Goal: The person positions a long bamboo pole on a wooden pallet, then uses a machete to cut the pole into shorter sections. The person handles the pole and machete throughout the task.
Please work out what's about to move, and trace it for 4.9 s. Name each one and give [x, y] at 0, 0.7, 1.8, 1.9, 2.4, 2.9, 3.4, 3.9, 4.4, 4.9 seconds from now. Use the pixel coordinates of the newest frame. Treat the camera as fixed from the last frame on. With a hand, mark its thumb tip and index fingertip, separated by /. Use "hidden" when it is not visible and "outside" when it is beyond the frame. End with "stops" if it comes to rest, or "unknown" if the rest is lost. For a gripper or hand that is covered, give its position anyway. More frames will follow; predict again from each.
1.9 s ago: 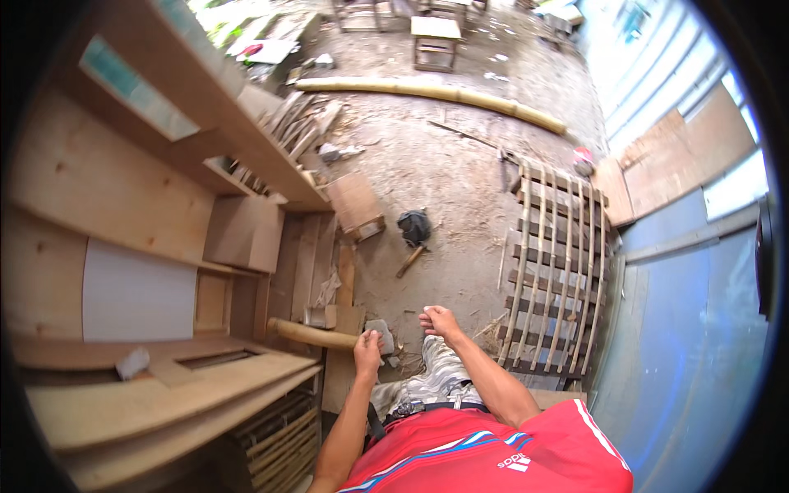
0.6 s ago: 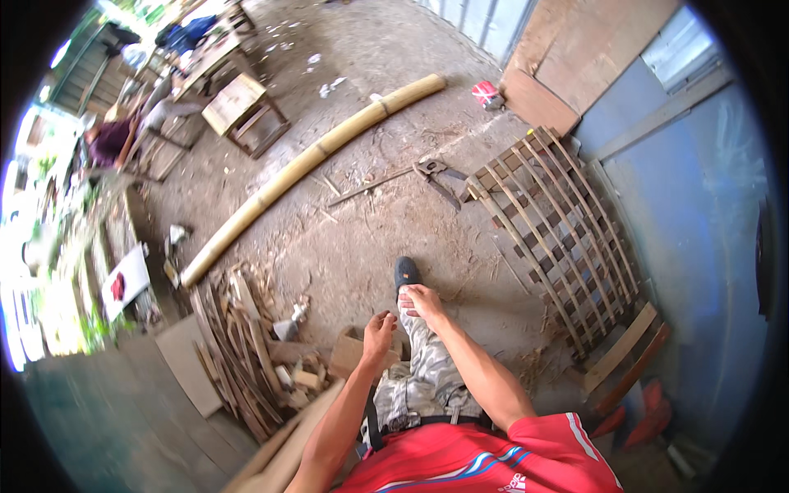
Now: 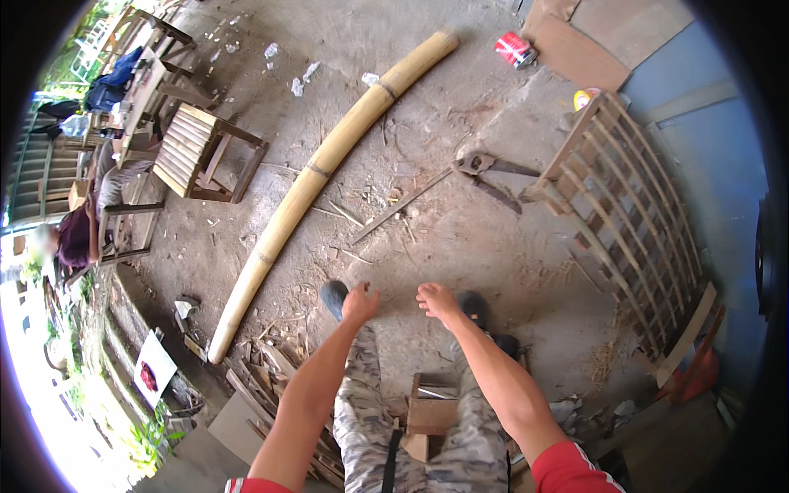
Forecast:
long bamboo pole: [308, 185] [312, 183] [367, 233] [376, 238] [428, 285] [464, 315] [473, 336] [493, 315] [479, 286] [472, 276]
left hand: [378, 290]/[366, 284] [319, 193]/[301, 164] [282, 263]/[279, 274] [274, 280]/[295, 290] [316, 293]/[337, 290] [384, 274]/[400, 277] [447, 301]/[450, 306] [481, 272]/[472, 280] [485, 238]/[478, 247] [488, 263]/[473, 235]
right hand: [420, 286]/[418, 288] [367, 221]/[369, 224] [340, 221]/[361, 216] [344, 226]/[368, 221] [440, 266]/[466, 269] [526, 332]/[535, 335] [563, 365]/[561, 370] [573, 355]/[566, 358] [552, 314]/[543, 322] [531, 313]/[536, 324]

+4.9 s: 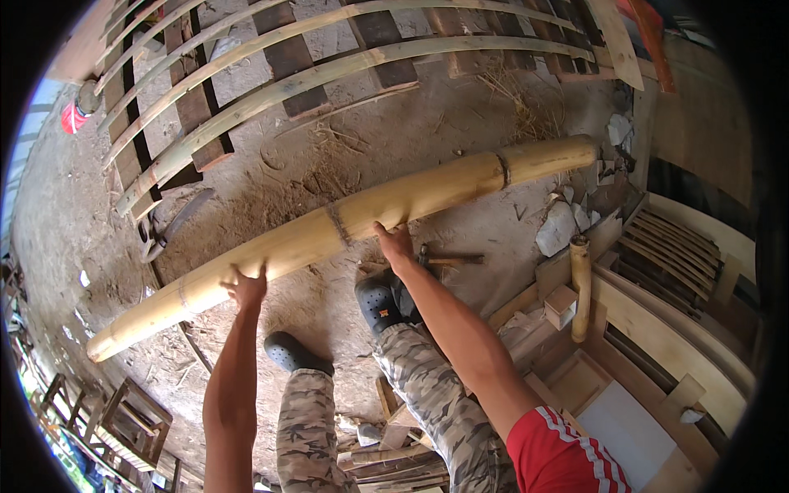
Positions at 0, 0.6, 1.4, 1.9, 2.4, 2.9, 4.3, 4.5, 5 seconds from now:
long bamboo pole: [327, 229] [320, 243] [302, 242] stops
small black bag: [411, 296] [411, 296] [409, 279] [408, 293] [413, 297] [385, 317] [393, 316] [393, 298] [406, 332]
wooden-handled hammer: [450, 259] [450, 259] [450, 259] [450, 259] [450, 259] [450, 259] [450, 259] [450, 259] [398, 276]
left hand: [266, 261]/[227, 262] [310, 279]/[273, 255] [305, 297]/[272, 282] [362, 381]/[352, 375] [358, 386]/[351, 378] [355, 390]/[350, 383] [397, 355]/[373, 337] [367, 322]/[340, 301] [400, 322]/[371, 288]
right hand: [374, 224]/[403, 214] [396, 235]/[411, 223] [404, 310]/[409, 299] [424, 315]/[428, 301] [436, 306]/[436, 301] [403, 330]/[405, 318] [423, 280]/[421, 260] [416, 272]/[412, 258] [404, 257]/[399, 245]

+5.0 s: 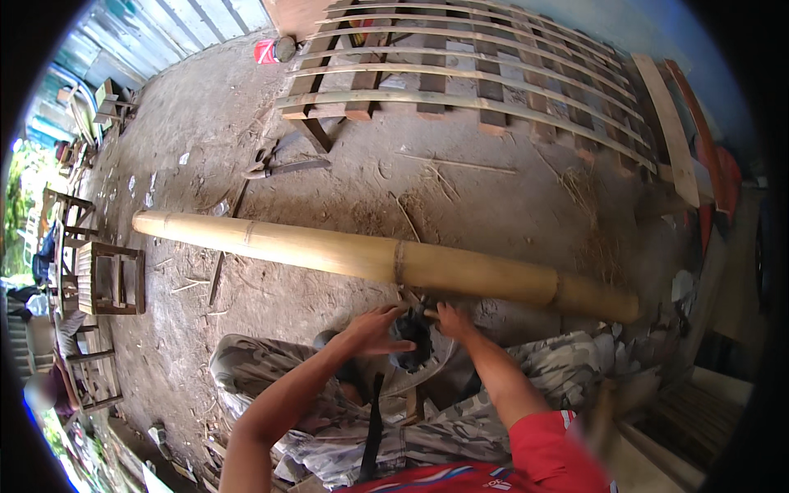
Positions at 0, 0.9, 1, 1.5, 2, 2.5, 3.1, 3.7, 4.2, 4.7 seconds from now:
long bamboo pole: [370, 256] [370, 256] [370, 256] [370, 256] [380, 258] [379, 273] [388, 267] [373, 256] [376, 251] [384, 252]
small black bag: [412, 340] [399, 344] [404, 346] [404, 332] [392, 317] stops
left hand: [409, 345]/[403, 302] [413, 353]/[403, 359] [414, 373]/[405, 382] [398, 334]/[388, 332] [398, 271]/[382, 281] [379, 247]/[362, 283] [353, 242]/[347, 267] [326, 228]/[330, 244] [319, 229]/[317, 244] [353, 234]/[314, 255]
right hand: [443, 318]/[444, 306] [418, 373]/[422, 364] [406, 401]/[413, 395] [406, 354]/[410, 357] [446, 325]/[458, 324] [431, 328]/[442, 317] [462, 295]/[475, 262] [469, 288]/[465, 240] [444, 274]/[454, 233] [494, 274]/[527, 254]

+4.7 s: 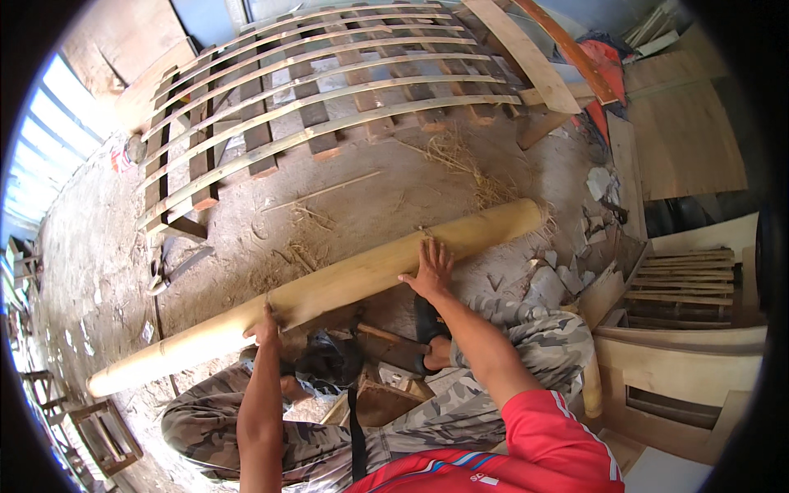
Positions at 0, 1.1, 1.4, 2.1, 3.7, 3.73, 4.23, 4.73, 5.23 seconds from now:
long bamboo pole: [302, 299] [323, 288] [268, 310] [250, 317] [285, 302] [286, 303] [268, 314] [262, 315] [272, 300]
left hand: [263, 302]/[243, 336] [317, 302]/[282, 287] [250, 313]/[241, 334] [224, 315]/[232, 340] [245, 307]/[255, 326] [245, 306]/[255, 322] [219, 319]/[233, 329] [214, 321]/[226, 332] [188, 320]/[202, 306]
right hand: [404, 276]/[427, 242] [408, 278]/[422, 267] [377, 298]/[367, 254] [357, 302]/[328, 262] [389, 292]/[365, 251] [388, 293]/[364, 252] [376, 312]/[354, 267] [360, 314]/[332, 275] [364, 297]/[324, 254]

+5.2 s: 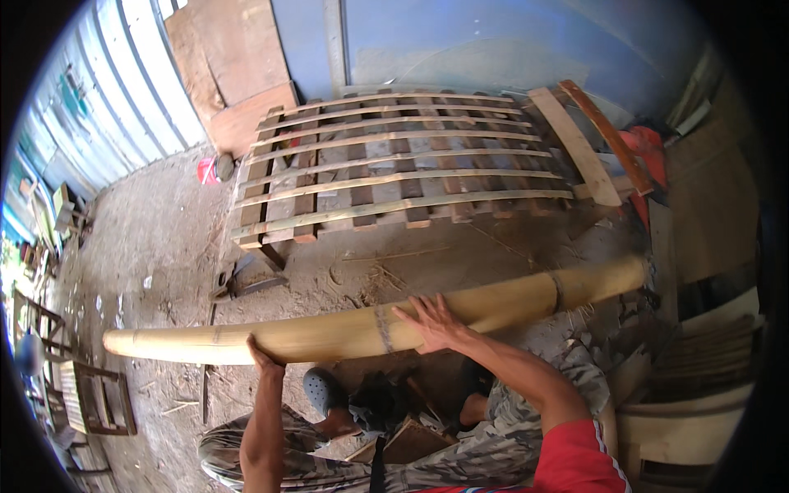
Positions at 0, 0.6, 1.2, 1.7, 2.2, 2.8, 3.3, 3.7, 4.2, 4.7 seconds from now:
long bamboo pole: [345, 335] [313, 272] [296, 292] [296, 233] [295, 223] [287, 203] [364, 183] [366, 184] [348, 186] [360, 186]
left hand: [249, 334]/[265, 327] [177, 297]/[195, 279] [171, 312]/[176, 301] [166, 268]/[184, 256] [174, 242]/[198, 238] [197, 213]/[208, 226] [347, 209]/[306, 177] [331, 224]/[307, 176] [277, 229]/[270, 181] [297, 226]/[287, 176]
right hand: [423, 351]/[398, 307] [496, 286]/[486, 278] [502, 255]/[484, 243] [453, 181]/[454, 195] [450, 177]/[459, 163] [456, 184]/[473, 159] [433, 179]/[457, 155] [441, 207]/[452, 157] [396, 213]/[411, 162] [419, 207]/[433, 159]

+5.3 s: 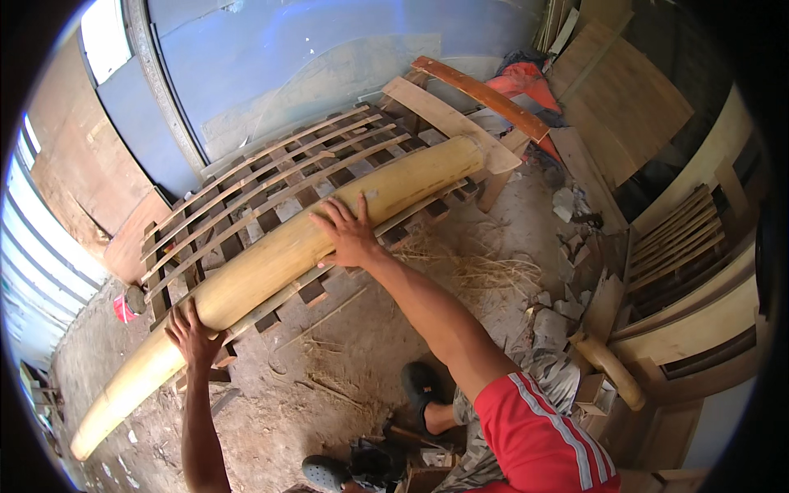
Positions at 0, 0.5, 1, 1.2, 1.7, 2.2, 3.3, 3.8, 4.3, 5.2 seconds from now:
long bamboo pole: [253, 274] [247, 279] [242, 283] [229, 292] [189, 327] [186, 331] [196, 329] [200, 335] [204, 339] [193, 360]
left hand: [223, 336]/[187, 298] [227, 332]/[189, 297] [233, 329]/[193, 296] [233, 331]/[193, 299] [205, 375]/[185, 369] [182, 364]/[200, 368] [168, 327]/[181, 373] [173, 328]/[196, 348] [171, 322]/[184, 357] [143, 358]/[161, 368]
right hand: [322, 264]/[313, 216] [321, 265]/[315, 215] [328, 258]/[317, 212] [330, 257]/[317, 209] [332, 265]/[322, 204] [332, 267]/[321, 202] [346, 275]/[320, 223] [358, 303]/[337, 250] [355, 316]/[336, 266] [367, 326]/[354, 276]

